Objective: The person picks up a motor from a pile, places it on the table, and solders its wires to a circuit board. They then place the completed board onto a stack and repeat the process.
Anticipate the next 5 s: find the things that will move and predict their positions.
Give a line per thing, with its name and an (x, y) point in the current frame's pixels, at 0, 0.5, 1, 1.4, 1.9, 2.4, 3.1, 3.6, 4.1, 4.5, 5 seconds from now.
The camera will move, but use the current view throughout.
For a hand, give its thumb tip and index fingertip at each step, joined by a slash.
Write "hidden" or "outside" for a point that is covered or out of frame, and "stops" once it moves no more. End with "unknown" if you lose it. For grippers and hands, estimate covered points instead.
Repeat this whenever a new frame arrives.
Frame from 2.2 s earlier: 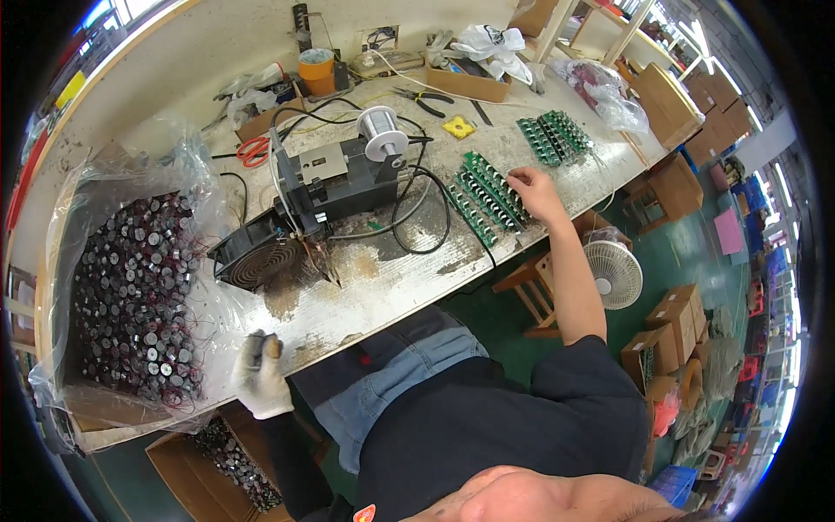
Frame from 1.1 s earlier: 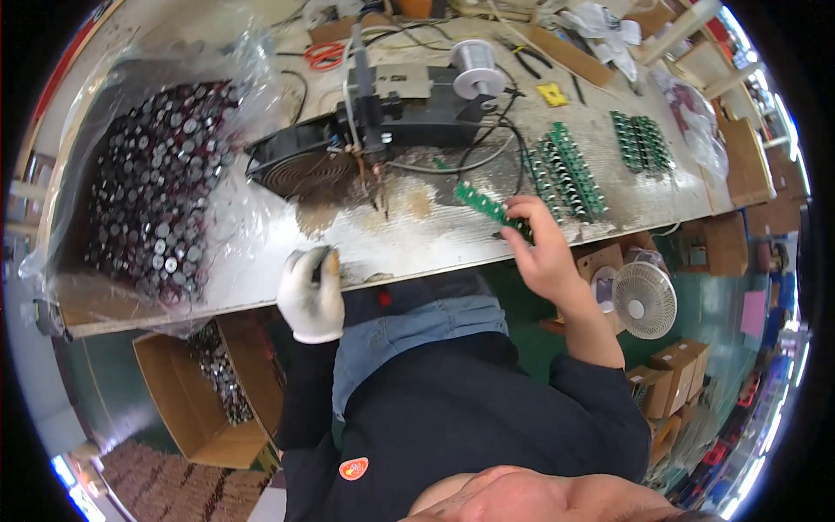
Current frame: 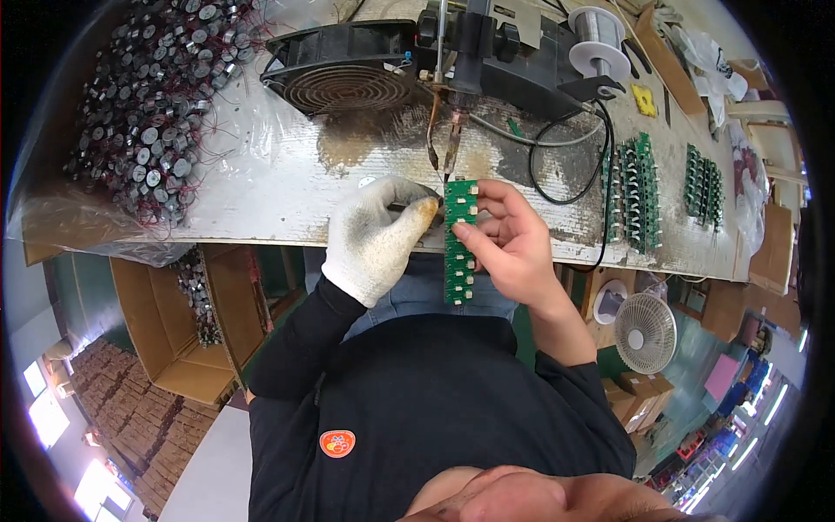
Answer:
green circuit board strip: (459, 241) (454, 237) (455, 235) (452, 241) (453, 241) (452, 242) (478, 203) (470, 201) (472, 201) (477, 200) (480, 202)
left hand: (428, 206)/(429, 208) (424, 198)/(426, 201) (421, 194)/(425, 198) (423, 200)/(425, 203) (426, 201)/(428, 204) (424, 201)/(426, 202) (240, 85)/(224, 64) (269, 11)/(235, 5) (262, 65)/(241, 69) (272, 139)/(247, 121) (146, 130)/(132, 111)
right hand: (462, 230)/(467, 192) (456, 226)/(463, 185) (455, 225)/(464, 184) (455, 229)/(462, 191) (455, 230)/(462, 189) (453, 232)/(463, 192) (480, 200)/(497, 154) (468, 199)/(482, 152) (472, 197)/(483, 151) (478, 195)/(492, 152) (484, 196)/(491, 153)

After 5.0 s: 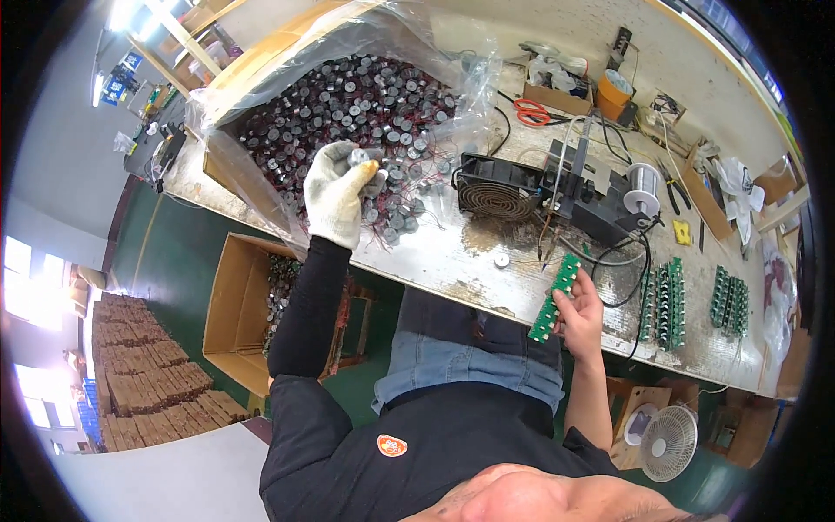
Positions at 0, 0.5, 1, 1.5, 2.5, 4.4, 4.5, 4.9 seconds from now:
green circuit board strip: (555, 299) (554, 298) (550, 297) (537, 304) (537, 301) (544, 301) stops
small round motor with wires: (359, 159) hidden hidden hidden hidden (487, 256) stops
left hand: (368, 162)/(355, 142) (434, 247)/(426, 242) (480, 259)/(475, 249) (511, 289)/(509, 282) (522, 276)/(520, 280) (428, 198)/(416, 183) (423, 184)/(408, 167) (417, 173)/(408, 166)
right hand: (559, 293)/(568, 266) (556, 293)/(567, 266) (551, 298)/(570, 266) (538, 310)/(558, 272) (536, 309)/(554, 268) (545, 304)/(563, 268) stops

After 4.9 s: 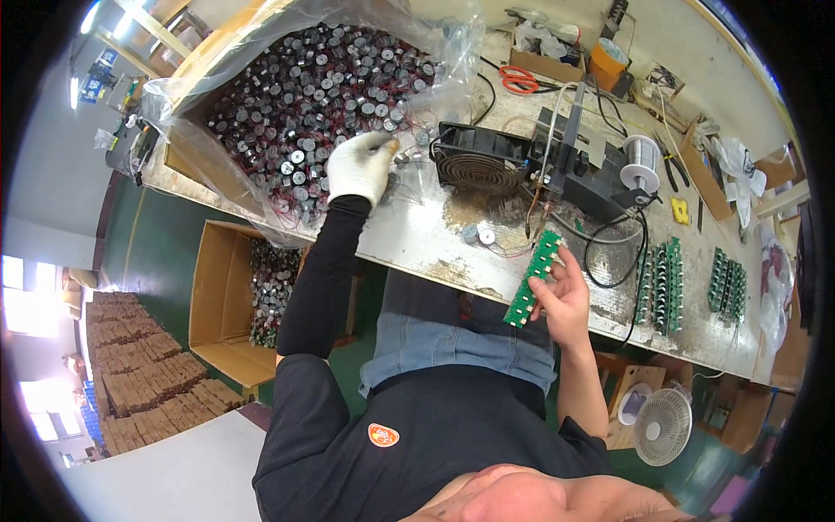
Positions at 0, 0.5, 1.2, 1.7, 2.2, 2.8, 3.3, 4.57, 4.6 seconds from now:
small round motor with wires: hidden (377, 196) hidden hidden (413, 227) (406, 224) hidden (462, 249) (461, 249)
left hand: (393, 145)/(384, 139) (377, 169)/(373, 161) (393, 221)/(388, 208) (388, 223)/(387, 215) (404, 213)/(400, 202) (418, 240)/(417, 214) (413, 219)/(406, 212) (510, 276)/(508, 275) (510, 276)/(508, 275)

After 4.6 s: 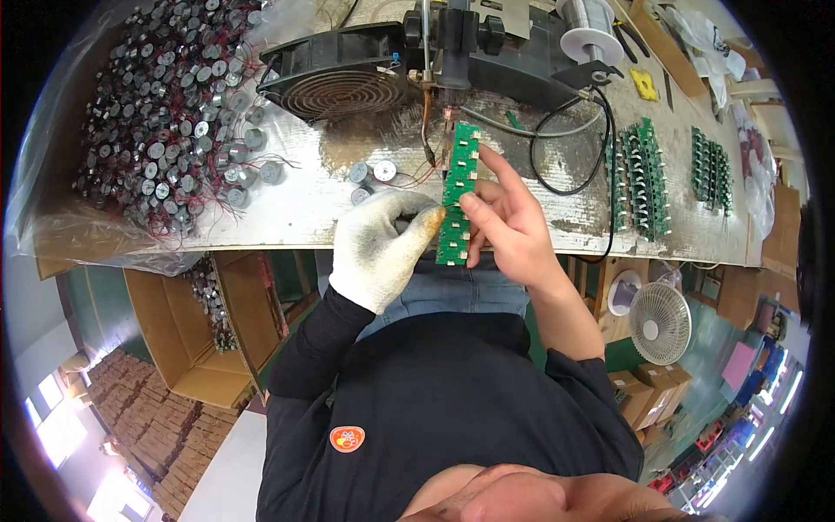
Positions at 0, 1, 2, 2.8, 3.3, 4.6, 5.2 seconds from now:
green circuit board strip: (459, 194) (456, 203) (454, 205) (455, 203) (474, 190) (459, 177) (460, 180)
small round motor with wires: (360, 197) hidden hidden hidden (362, 145) stops
left hand: (433, 215)/(432, 211) (422, 197)/(422, 199) (419, 195)/(417, 195) (422, 185)/(419, 193) (324, 171)/(297, 148) (371, 203)/(372, 196) (422, 193)/(427, 195)
right hand: (466, 206)/(477, 150) (454, 233)/(479, 156) (453, 234)/(477, 160) (451, 234)/(478, 159) (468, 211)/(490, 150) (459, 223)/(478, 150) (461, 232)/(473, 162)

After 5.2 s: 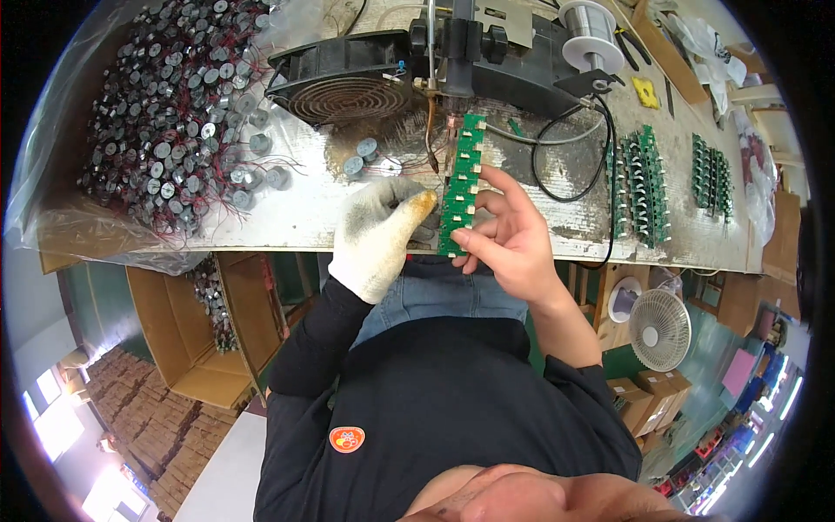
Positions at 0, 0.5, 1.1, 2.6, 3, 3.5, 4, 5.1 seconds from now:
small round motor with wires: hidden hidden hidden hidden hidden (270, 98) (285, 177) hidden
left hand: (424, 198)/(430, 200) (415, 189)/(428, 189) (421, 196)/(427, 198) (429, 202)/(429, 207) (409, 195)/(410, 197) (271, 102)/(262, 91) (257, 155)/(270, 147) (374, 195)/(387, 188)

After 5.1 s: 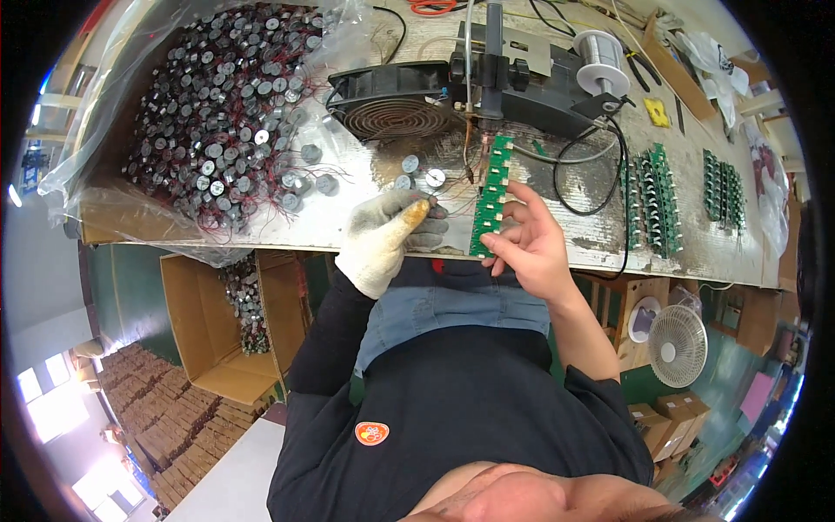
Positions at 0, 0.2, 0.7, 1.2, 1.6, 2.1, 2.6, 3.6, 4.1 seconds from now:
green circuit board strip: (492, 197) (492, 197) (490, 196) (489, 195) (492, 195) (493, 187) stops
left hand: (415, 204)/(426, 199) (421, 204)/(434, 199) (433, 211)/(435, 194) (438, 216)/(443, 211) (451, 218)/(452, 215) (463, 218)/(462, 216) (464, 213)/(460, 217) (461, 210)/(462, 216) (459, 204)/(454, 210)
right hand: (490, 240)/(503, 184) (491, 241)/(504, 184) (490, 240)/(501, 183) (488, 240)/(499, 185) (491, 237)/(501, 182) (491, 233)/(504, 174) stops

